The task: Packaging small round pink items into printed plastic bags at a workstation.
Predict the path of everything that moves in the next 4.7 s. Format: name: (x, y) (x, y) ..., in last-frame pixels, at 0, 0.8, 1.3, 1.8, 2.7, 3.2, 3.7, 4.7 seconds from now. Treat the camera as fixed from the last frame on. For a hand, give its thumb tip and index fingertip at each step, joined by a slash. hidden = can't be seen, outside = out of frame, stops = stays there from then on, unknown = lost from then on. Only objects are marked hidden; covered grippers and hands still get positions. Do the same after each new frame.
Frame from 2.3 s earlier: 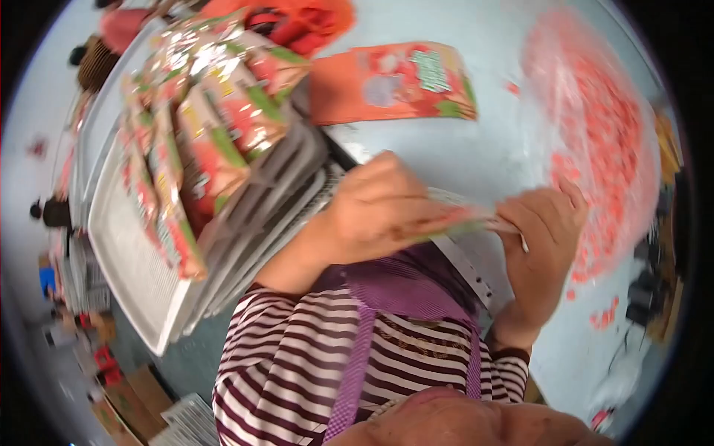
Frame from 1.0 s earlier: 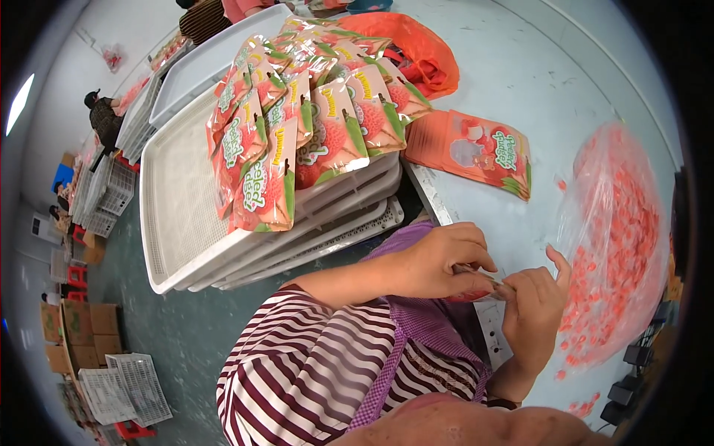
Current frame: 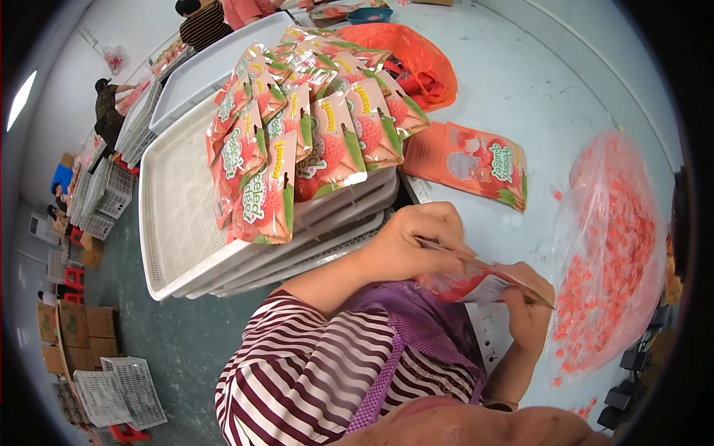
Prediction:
printed candy pouch: (474, 279) (158, 75) (232, 96) hidden hidden hidden hidden hidden
printed candy pouch: (469, 162) (469, 162) (469, 162) (469, 162) (477, 211) (478, 210) (492, 210) (490, 213)
left hand: (457, 277)/(470, 248) (167, 96)/(155, 87) (213, 95)/(208, 91) (211, 142)/(265, 106) (463, 256)/(477, 232) (486, 259)/(486, 239) (478, 240)/(492, 223) (497, 239)/(494, 230)
right hand: (492, 303)/(498, 268) (560, 276)/(543, 245) (548, 291)/(537, 274) (502, 248)/(510, 238) (528, 241)/(527, 238) (496, 245)/(494, 250) (494, 252)/(502, 263) (605, 265)/(612, 265)

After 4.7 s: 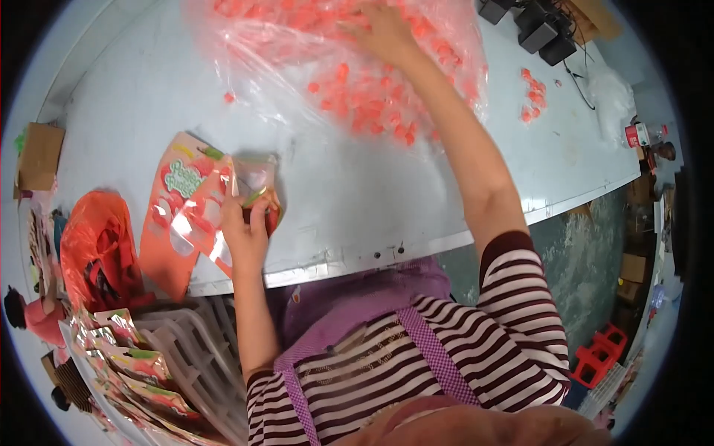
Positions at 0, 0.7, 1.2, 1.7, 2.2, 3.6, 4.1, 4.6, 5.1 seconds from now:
right hand: (340, 28)/(348, 14) (327, 150)/(313, 125) (460, 142)/(457, 114) (477, 199)/(480, 190) (411, 227)/(417, 195) (408, 173)/(411, 141) (389, 178)/(387, 147) (360, 187)/(346, 160) (368, 186)/(357, 172)

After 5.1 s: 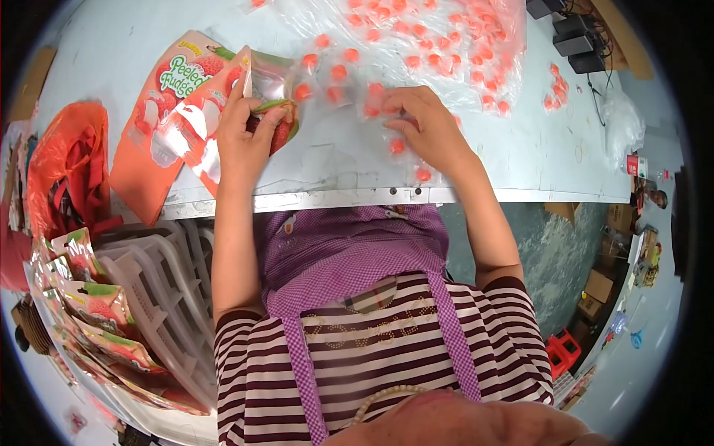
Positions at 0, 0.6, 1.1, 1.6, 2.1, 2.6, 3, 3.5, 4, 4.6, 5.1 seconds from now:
handful of wrapped pink candies: hidden hidden hidden hidden (419, 140) (419, 140) (418, 140) (390, 117) (382, 114) (374, 114) (380, 119)
left hand: (278, 111)/(263, 109) (280, 113)/(261, 112) (281, 112)/(263, 111) (270, 110)/(255, 109) (269, 110)/(251, 107) (270, 110)/(255, 109) (269, 111)/(254, 109) (268, 113)/(251, 111) (269, 113)/(254, 111) (257, 112)/(246, 111) (259, 112)/(247, 112)
right hand: (394, 123)/(387, 105) (353, 145)/(344, 112) (348, 114)/(346, 83) (336, 95)/(324, 76) (344, 29)/(334, 24) (356, 82)/(344, 71) (422, 201)/(430, 128) (374, 179)/(356, 112) (364, 171)/(350, 102) (353, 172)/(347, 97) (360, 171)/(356, 107)

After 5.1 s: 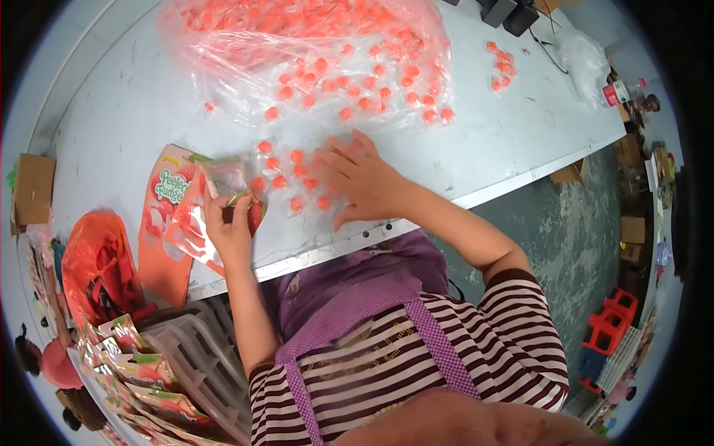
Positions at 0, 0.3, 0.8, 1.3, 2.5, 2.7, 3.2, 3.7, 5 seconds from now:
printed candy pouch: (212, 210) (213, 211) (206, 209) (222, 218) (242, 246) (231, 240) (210, 250) (239, 206) (253, 221)
handful of wrapped pink candies: (335, 176) (347, 180) (318, 168) (239, 196) hidden hidden hidden hidden hidden
handful of wrapped pink candies: (284, 176) (284, 176) (284, 176) (284, 176) (284, 176) (284, 176) (283, 178) (305, 176) (264, 205)
left hand: (241, 199)/(232, 202) (241, 200)/(231, 199) (254, 211)/(237, 207) (263, 216)/(250, 213) (237, 273)/(231, 268) (237, 275)/(227, 267) (208, 270)/(203, 270) (240, 227)/(243, 227) (280, 221)/(277, 223)
right hand: (338, 224)/(313, 172) (339, 204)/(337, 187) (307, 143)/(312, 147) (250, 165)/(251, 170) (265, 294)/(252, 273) (276, 280)/(255, 261) (288, 228)/(262, 191) (287, 181)/(295, 179) (247, 187)/(248, 187)

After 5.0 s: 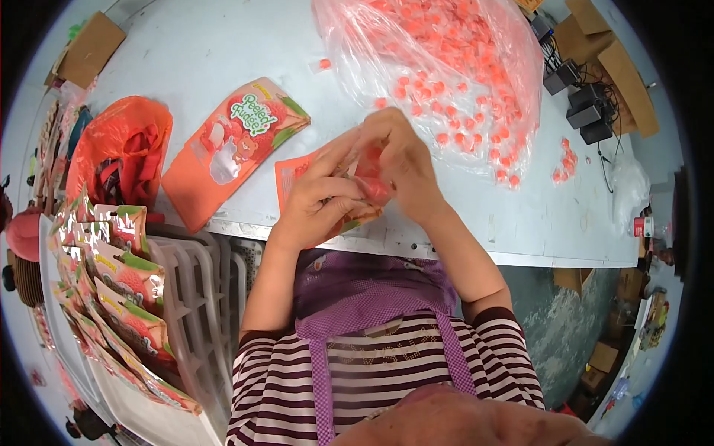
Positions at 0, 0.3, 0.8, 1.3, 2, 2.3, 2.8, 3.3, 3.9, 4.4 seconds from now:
printed candy pouch: (332, 184) (340, 178) (350, 206) (391, 188) (356, 208) (357, 213) (350, 254) (343, 290) (129, 345) (101, 347)
left hand: (358, 196)/(355, 196) (341, 194)/(339, 198) (340, 233)/(340, 235) (356, 213)/(363, 175) (312, 206)/(308, 196) (321, 226)/(313, 205) (342, 270)/(336, 249) (323, 312)/(319, 298) (166, 397)/(159, 376) (120, 372)/(103, 364)
right hand: (370, 149)/(362, 150) (384, 154)/(373, 130) (377, 244)/(364, 222) (400, 224)/(384, 205) (406, 190)/(410, 183) (395, 199)/(402, 188) (397, 227)/(392, 217) (372, 259)/(362, 258) (459, 195)/(455, 157) (403, 145)/(389, 125)

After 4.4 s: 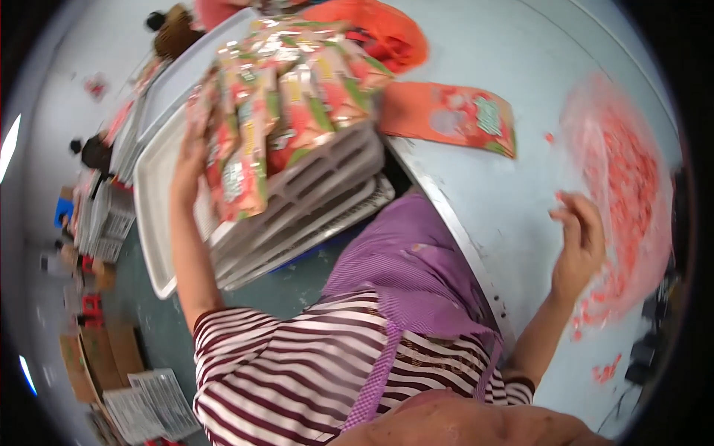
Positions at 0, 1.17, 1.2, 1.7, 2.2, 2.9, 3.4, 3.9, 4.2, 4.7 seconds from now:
printed candy pouch: (452, 116) (461, 166) (462, 165) (452, 155) (472, 167) (464, 168) stops
handful of wrapped pink candies: hidden hidden hidden hidden hidden hidden (582, 314) (518, 240) stops
left hand: (198, 145)/(189, 128) (465, 218)/(472, 187) (465, 218)/(473, 188) (484, 203)/(476, 189) (471, 196)/(491, 189) (481, 188)/(474, 183) stops
right hand: (565, 213)/(569, 193) (522, 179)/(523, 175) (521, 179)/(521, 177) (479, 201)/(486, 207) (491, 197)/(498, 196) (562, 268)/(578, 264) (567, 306)/(577, 305) (507, 252)/(522, 241) (568, 273)/(583, 275) (546, 266)/(564, 254)

